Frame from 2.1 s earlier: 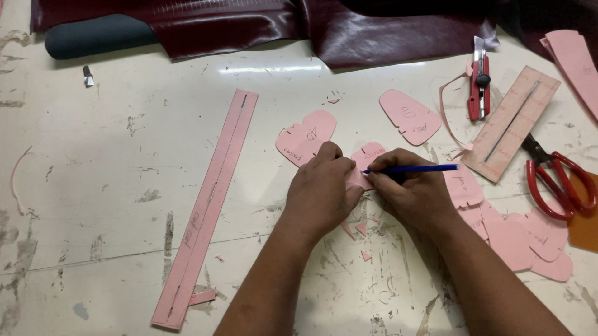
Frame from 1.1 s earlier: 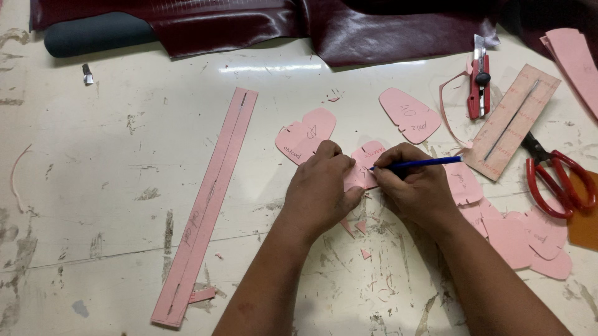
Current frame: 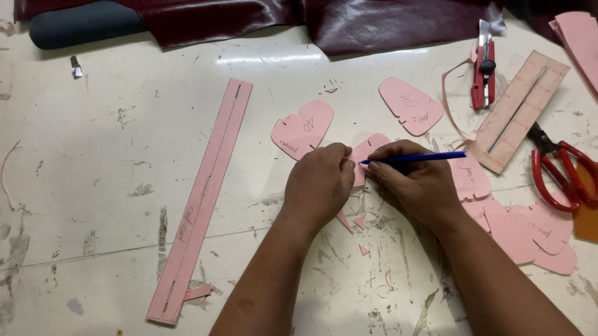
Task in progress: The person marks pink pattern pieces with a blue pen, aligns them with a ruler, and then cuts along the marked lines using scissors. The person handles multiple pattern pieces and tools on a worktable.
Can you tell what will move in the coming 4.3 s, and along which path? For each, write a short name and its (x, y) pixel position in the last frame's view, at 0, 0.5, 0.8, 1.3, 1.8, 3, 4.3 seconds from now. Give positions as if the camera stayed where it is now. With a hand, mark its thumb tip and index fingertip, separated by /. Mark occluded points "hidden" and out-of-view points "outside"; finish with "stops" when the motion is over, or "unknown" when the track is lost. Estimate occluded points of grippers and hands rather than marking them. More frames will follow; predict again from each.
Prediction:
blue pen: (413, 158) (420, 156) (419, 156) (454, 151) (459, 154) (438, 155) (432, 159)
small notched pink pattern piece marked 39: (366, 156) (368, 156) (369, 156) (374, 160) (399, 172) (390, 177) (384, 174)
left hand: (350, 162)/(348, 155) (351, 161)/(347, 155) (351, 162)/(347, 157) (351, 161)/(346, 155) (396, 189)/(380, 173) (368, 185)/(361, 178) (366, 183)/(361, 179)
right hand: (376, 166)/(375, 160) (381, 166)/(381, 160) (380, 163)/(380, 156) (405, 149)/(409, 140) (421, 146)/(433, 124) (394, 166)/(394, 156) (386, 177)/(387, 171)

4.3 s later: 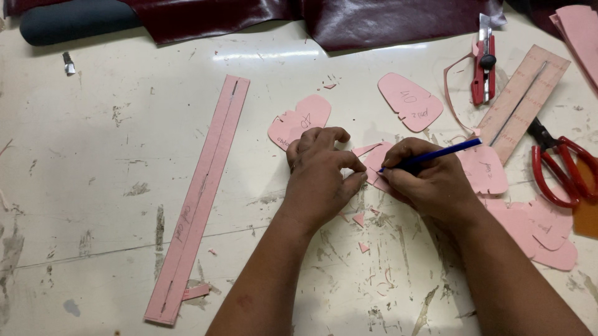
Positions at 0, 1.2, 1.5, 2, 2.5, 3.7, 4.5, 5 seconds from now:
blue pen: (431, 156) (430, 156) (429, 155) (431, 154) (435, 150) (437, 150) (451, 145) (468, 144)
small notched pink pattern piece marked 39: (383, 171) (384, 173) (384, 173) (384, 173) (385, 172) (387, 173) (393, 175) (394, 178)
left hand: (364, 180)/(359, 176) (364, 181)/(359, 175) (363, 181)/(359, 175) (364, 181)/(360, 175) (362, 181)/(359, 175) (363, 181)/(359, 176) (360, 179)/(358, 174) (313, 156)/(286, 107)
right hand: (385, 174)/(385, 168) (386, 168)/(386, 161) (386, 166)/(386, 161) (387, 166)/(389, 158) (389, 163)/(391, 156) (392, 162)/(394, 158) (401, 152)/(405, 146) (417, 141)/(419, 135)

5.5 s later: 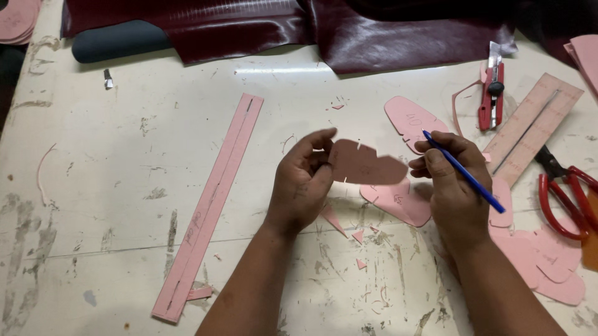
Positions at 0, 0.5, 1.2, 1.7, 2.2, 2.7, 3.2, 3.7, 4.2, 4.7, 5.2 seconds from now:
blue pen: (463, 172) (438, 183) (424, 187) (427, 186) (426, 186) (426, 186) (429, 182) stops
small notched pink pattern piece marked 40: (366, 164) (379, 193) stops
left hand: (330, 167)/(337, 133) (351, 190)/(358, 192) stops
right hand: (433, 153)/(434, 136) (396, 195)/(392, 182) (381, 203)/(384, 197) (386, 199)/(384, 191) (384, 199)/(384, 191) (385, 195)/(384, 187) (387, 191)/(385, 185) (384, 191)/(385, 185) (388, 188)/(387, 183) stops

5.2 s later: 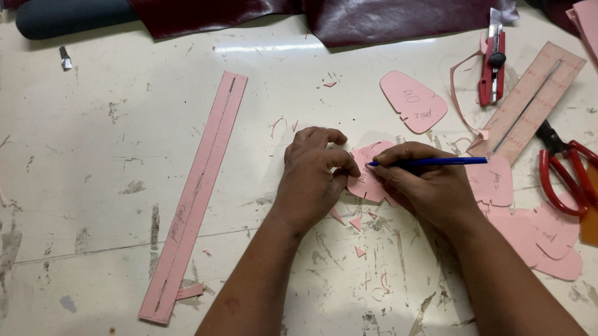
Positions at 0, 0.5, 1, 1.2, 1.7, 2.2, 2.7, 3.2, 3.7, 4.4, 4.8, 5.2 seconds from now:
blue pen: (427, 161) (430, 163) (412, 163) (439, 164) (463, 173) (434, 164) (420, 171) (425, 170) (429, 167) (432, 164) (439, 162) (429, 164)
small notched pink pattern piece marked 39: hidden (387, 173) (392, 173) (407, 182) (372, 168) (373, 172) stops
small notched pink pattern piece marked 40: (373, 179) (314, 117) (319, 119) stops
left hand: (348, 177)/(355, 175) (295, 132)/(300, 128) (362, 166)/(363, 159) (384, 186)/(387, 168) (356, 163)/(354, 136) (351, 167)/(364, 148) stops
right hand: (385, 170)/(384, 165) (393, 163)/(401, 140) (376, 183)/(404, 135) (405, 157)/(425, 133) (427, 157)/(416, 133) (384, 170)/(385, 160) (377, 174)/(374, 164) (379, 173)/(377, 165) (381, 167)/(380, 160) (383, 167)/(382, 161) (389, 160)/(390, 151) (383, 162)/(381, 155)

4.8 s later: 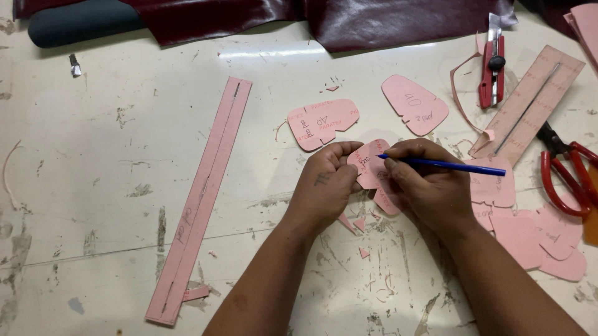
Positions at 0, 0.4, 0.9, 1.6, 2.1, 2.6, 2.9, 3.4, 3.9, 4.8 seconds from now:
blue pen: (441, 164) (431, 166) (435, 165) (436, 162) (440, 161) (501, 155) (505, 166) (433, 169) (375, 187) (548, 125)
small notched pink pattern piece marked 39: (376, 175) (376, 175) (376, 175) (377, 176) (378, 176) (384, 175) (332, 130) (326, 139) (317, 132) (317, 132)
left hand: (353, 167)/(366, 149) (352, 170)/(365, 151) (352, 169)/(365, 150) (352, 167)/(366, 150) (352, 169)/(364, 151) (352, 163)/(364, 146) (311, 135)/(290, 105) (321, 153)/(319, 131) (317, 160)/(314, 158) (318, 149)/(317, 150)
right hand: (392, 162)/(392, 153) (386, 164)/(383, 158) (387, 165)/(386, 157) (392, 163)/(391, 154) (391, 162)/(390, 154) (446, 134)/(445, 129) (470, 131)/(470, 116) (417, 144)/(422, 127) (358, 167)/(363, 150) (518, 134)/(505, 117)

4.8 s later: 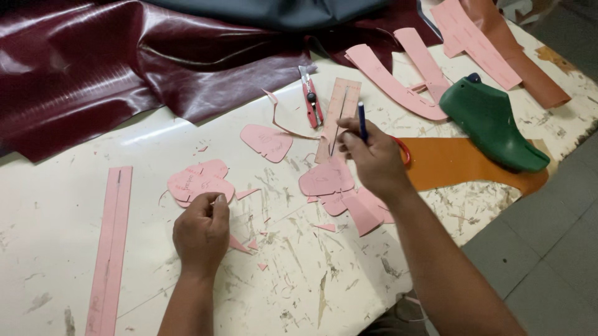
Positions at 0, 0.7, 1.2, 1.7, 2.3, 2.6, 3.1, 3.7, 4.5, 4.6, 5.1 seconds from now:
blue pen: (363, 124) (327, 218) (382, 179) (378, 179) (572, 302) outside outside outside (520, 64) (556, 50) (579, 244)
large long angular pink pattern piece: (472, 42) (472, 42) (472, 42) (472, 42) hidden hidden hidden hidden (472, 30) (478, 28) (520, 109)
left hand: (220, 198)/(222, 199) (227, 199)/(226, 197) (221, 203)/(219, 200) (207, 196)/(204, 192) (208, 200)/(210, 195) (410, 313)/(409, 290) (499, 263)/(494, 238) (459, 230)/(460, 219) (469, 258)/(462, 254) (471, 256)/(461, 249) (433, 160)/(414, 140)
right hand: (349, 136)/(339, 127) (329, 220)/(327, 199) (379, 184)/(391, 167) (379, 178)/(382, 166) (559, 284)/(551, 278) outside outside (571, 223)/(568, 217) (493, 70)/(516, 64) (516, 57)/(526, 57) (597, 196)/(585, 205)

